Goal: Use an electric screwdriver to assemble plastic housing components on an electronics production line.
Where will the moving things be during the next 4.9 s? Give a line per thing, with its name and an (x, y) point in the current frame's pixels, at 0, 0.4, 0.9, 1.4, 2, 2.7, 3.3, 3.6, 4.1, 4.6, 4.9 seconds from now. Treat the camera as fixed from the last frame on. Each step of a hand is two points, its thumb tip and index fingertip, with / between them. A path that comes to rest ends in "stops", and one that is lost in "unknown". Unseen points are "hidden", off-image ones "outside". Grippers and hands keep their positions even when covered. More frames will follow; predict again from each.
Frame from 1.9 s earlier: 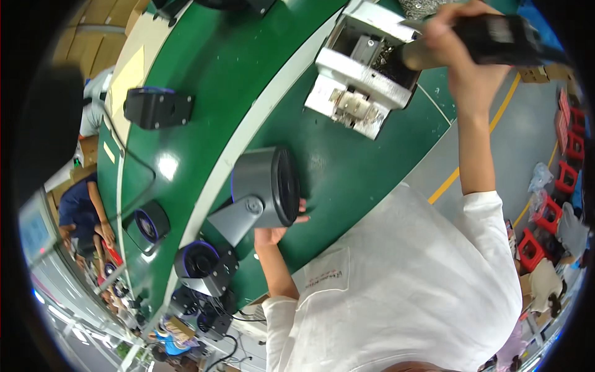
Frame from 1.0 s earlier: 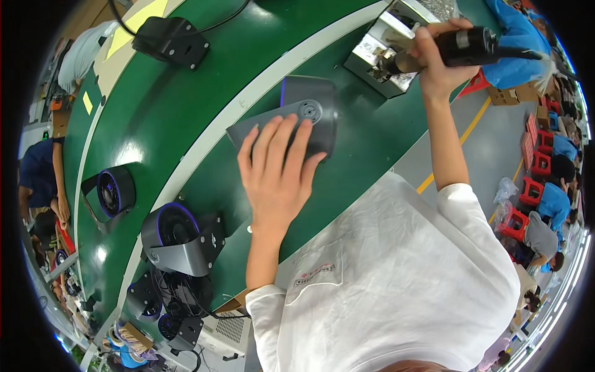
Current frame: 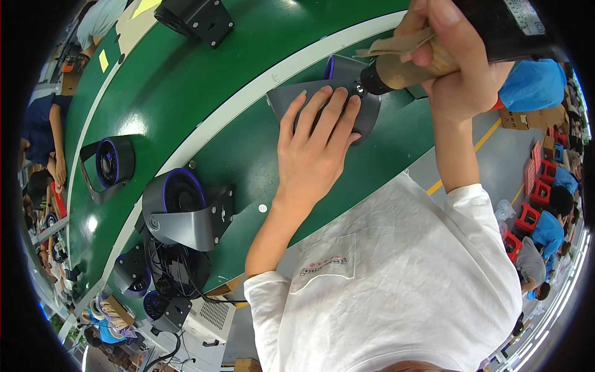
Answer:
black electric screwdriver: (460, 42) (453, 34) (436, 99) (441, 118) (494, 63) (468, 36) (474, 24) (470, 39) (511, 52) (477, 33) (478, 15)
gray fan housing with purple ring: (337, 98) (337, 103) (108, 123) stops
gray fan housing with purple ring: (195, 19) (195, 19) (195, 19) (169, 39) (190, 20) (356, 123) (360, 125) (360, 127) (341, 107) (329, 95) (331, 95)
right hand: outside (398, 21)/outside (410, 94)/(430, 70) (401, 106)/(431, 91) (460, 43)/(481, 37) (432, 32)/(450, 15) (404, 36)/(409, 17) (386, 52)/outside (455, 27)/(475, 12) (438, 27)/(451, 10) (424, 9)/outside

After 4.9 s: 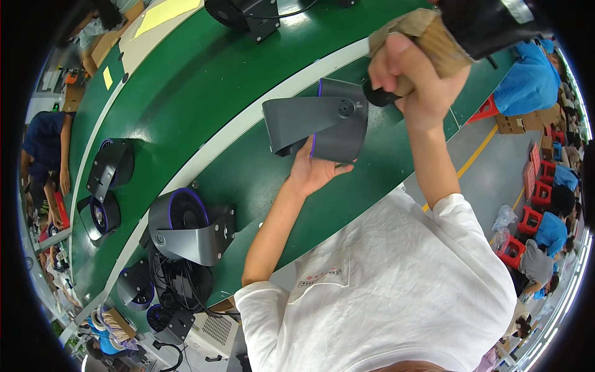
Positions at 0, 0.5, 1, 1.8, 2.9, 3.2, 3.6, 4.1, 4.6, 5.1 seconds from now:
black electric screwdriver: (451, 39) (421, 38) (448, 79) (430, 118) (471, 54) (462, 50) (447, 45) (481, 63) (469, 49) (436, 34)
gray fan housing with purple ring: (323, 120) (327, 121) (237, 97) (162, 101) stops
gray fan housing with purple ring: (244, 14) (244, 14) (244, 14) (217, 25) (357, 127) (363, 125) (365, 125) (347, 121) (342, 107) (347, 106)
left hand: (313, 128)/(346, 131) (317, 131)/(345, 130) (222, 118)/(226, 110) (188, 31)/(188, 7) (345, 129)/(358, 102) (354, 126)/(361, 97) (352, 126)/(367, 94) (333, 111)/(345, 110) (331, 117)/(361, 123) (335, 115)/(363, 120)
right hand: (398, 40)/(406, 5) (344, 57)/(370, 10) (411, 78)/(431, 54) (397, 121)/(416, 90) (509, 67)/(445, 17) (517, 70)/(431, 8) (492, 79)/(453, 32) (509, 92)/(467, 36) (507, 70)/(445, 19) (481, 57)/(392, 7)

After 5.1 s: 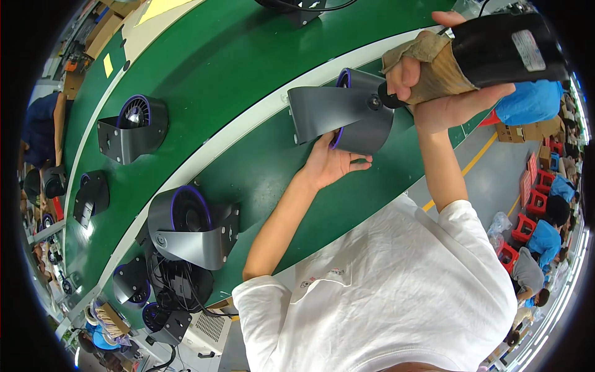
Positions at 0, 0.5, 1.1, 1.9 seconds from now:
black electric screwdriver: (470, 60) (485, 89) (427, 116) (486, 106)
gray fan housing with purple ring: (349, 112) (323, 102) (193, 61) (169, 78)
gray fan housing with purple ring: (293, 7) (293, 7) (293, 7) (259, 6)
left hand: (335, 122)/(365, 129) (303, 111)/(325, 111) (187, 45)/(181, 34) (239, 2)/outside
right hand: (516, 98)/(420, 14) (512, 110)/(457, 43) (391, 120)/(406, 96) (456, 90)/(473, 77)

